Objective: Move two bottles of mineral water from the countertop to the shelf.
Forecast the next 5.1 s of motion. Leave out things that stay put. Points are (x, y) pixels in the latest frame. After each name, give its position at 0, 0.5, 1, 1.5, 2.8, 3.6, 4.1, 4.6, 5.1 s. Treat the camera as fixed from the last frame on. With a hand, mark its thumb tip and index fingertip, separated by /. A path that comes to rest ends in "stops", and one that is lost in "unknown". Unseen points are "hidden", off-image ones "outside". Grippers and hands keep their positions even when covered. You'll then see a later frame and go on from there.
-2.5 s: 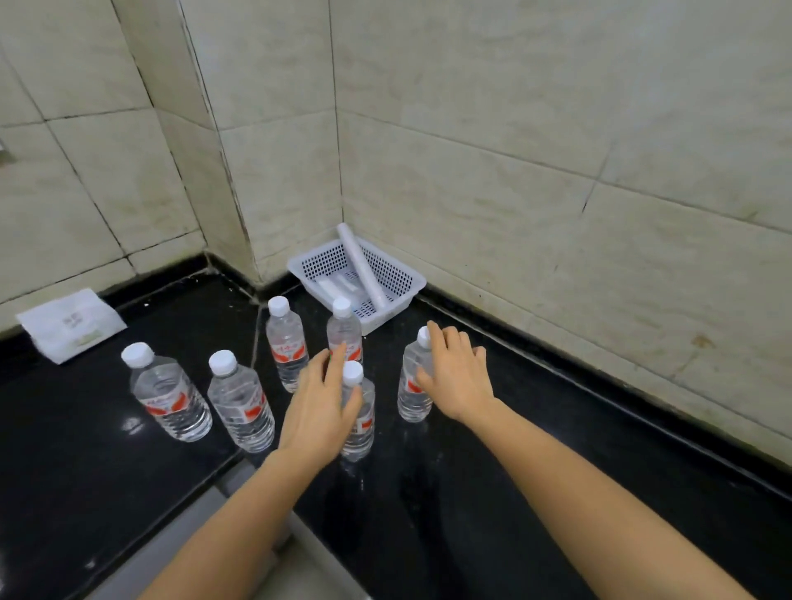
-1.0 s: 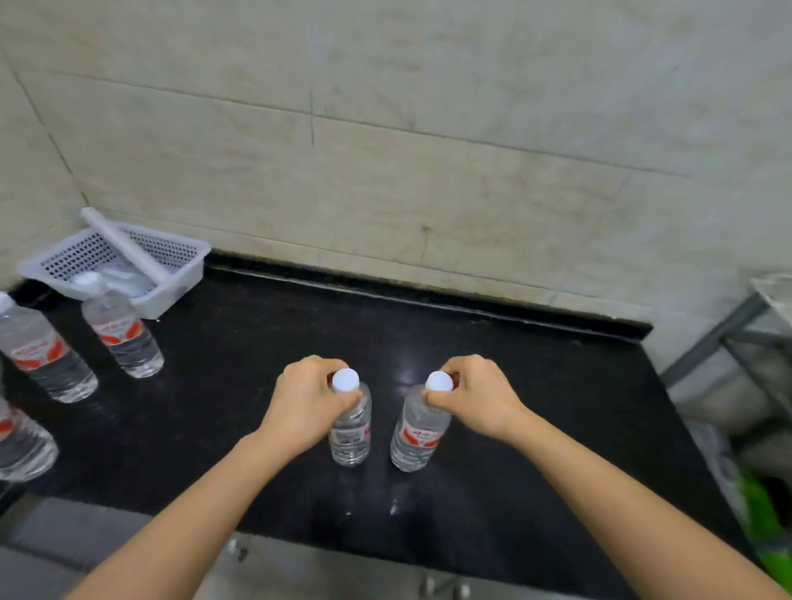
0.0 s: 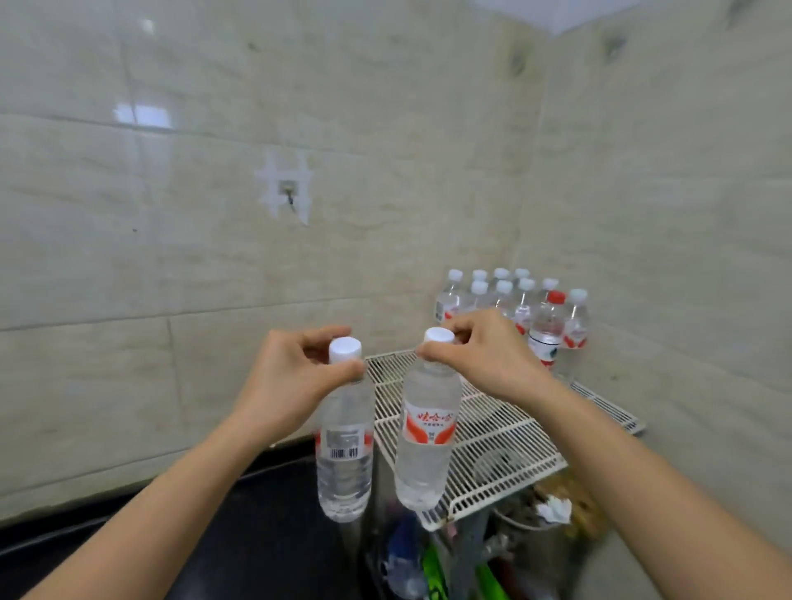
white-capped water bottle: (345, 435) (466, 361) (490, 356) (492, 354) (493, 348) (495, 328) stops
white-capped water bottle: (428, 423) (517, 357) (538, 344) (531, 343) (532, 338) (525, 330) stops
left hand: (365, 371)/(352, 331) (479, 316)/(495, 302) (510, 315)/(512, 300) (510, 312)/(499, 310) (515, 302)/(509, 298) (299, 438)/(282, 431) unknown
right hand: (419, 347)/(435, 363) (512, 308)/(539, 316) (533, 304)/(559, 305) (526, 304)/(551, 303) (528, 297)/(539, 301) (322, 411)/(309, 385) outside unknown

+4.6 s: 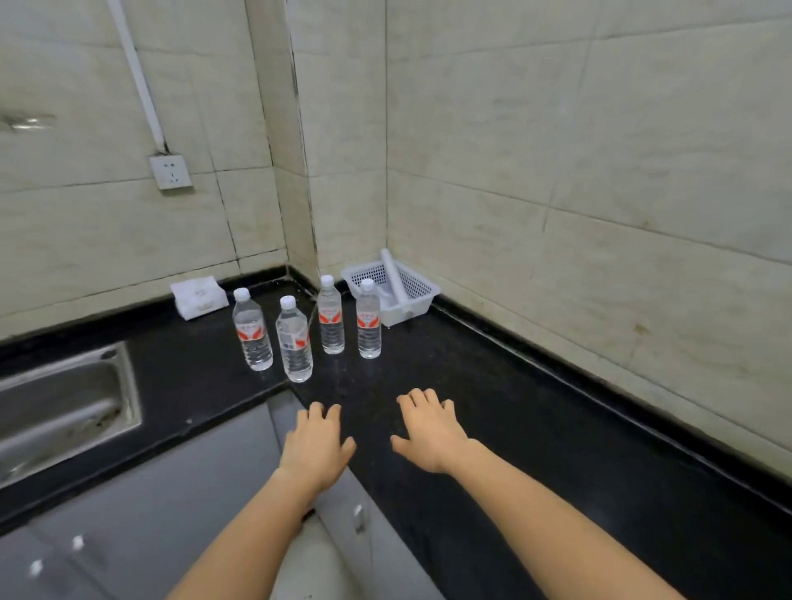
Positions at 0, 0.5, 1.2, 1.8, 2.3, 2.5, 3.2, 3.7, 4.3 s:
white-capped water bottle: (330, 315) (330, 315) (330, 315) (333, 314) (391, 354) (435, 394) outside hidden hidden
white-capped water bottle: (369, 320) (369, 320) (369, 320) (369, 326) (427, 395) (484, 445) outside hidden hidden
left hand: (352, 433)/(336, 401) (328, 330)/(325, 313) (327, 289)/(329, 278) (337, 292)/(335, 290) (395, 326)/(387, 328) (445, 365)/(437, 365) outside unknown
right hand: (392, 434)/(402, 399) (361, 339)/(371, 320) (358, 288)/(367, 272) (361, 304)/(365, 304) (422, 357)/(430, 360) (481, 405)/(492, 408) outside unknown

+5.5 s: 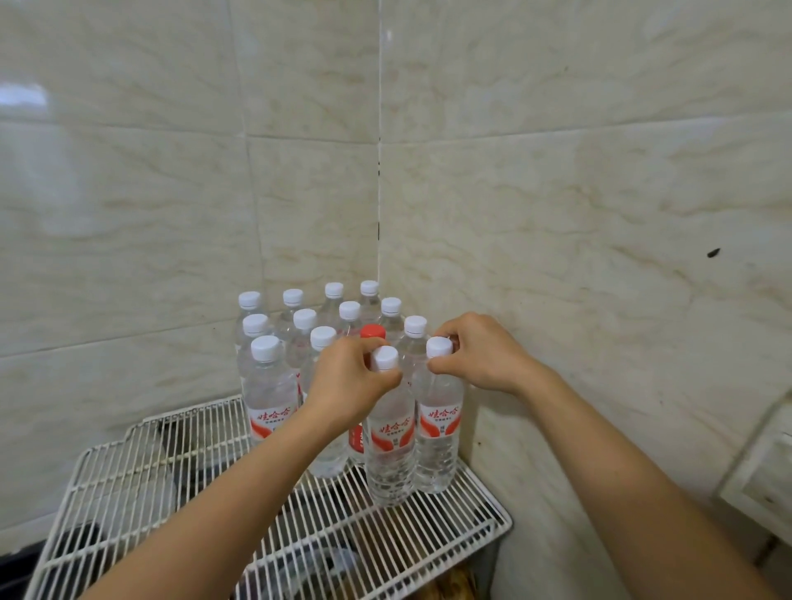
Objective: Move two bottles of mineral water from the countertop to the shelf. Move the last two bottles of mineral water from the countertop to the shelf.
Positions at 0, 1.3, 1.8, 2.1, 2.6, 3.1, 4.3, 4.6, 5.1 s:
left hand: (397, 369)/(395, 370) (183, 444)/(182, 405) unknown
right hand: (437, 366)/(459, 361) (232, 425)/(245, 379) outside unknown

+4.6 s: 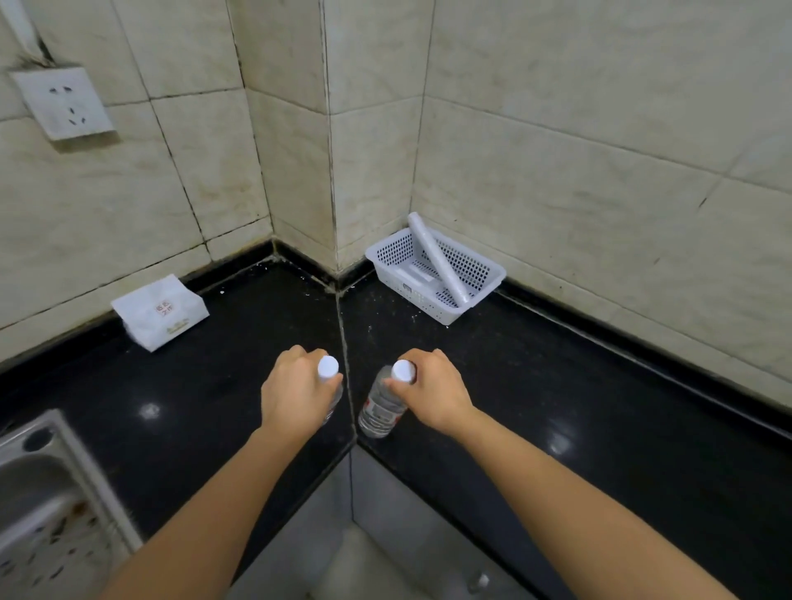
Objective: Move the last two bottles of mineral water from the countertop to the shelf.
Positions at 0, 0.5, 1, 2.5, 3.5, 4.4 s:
white-capped water bottle: (329, 390) (549, 483) outside hidden hidden hidden
white-capped water bottle: (386, 400) (626, 509) outside hidden hidden hidden
left hand: (330, 367)/(321, 379) (603, 457)/(587, 454) outside unknown
right hand: (389, 380)/(397, 367) (659, 484)/(658, 473) outside unknown

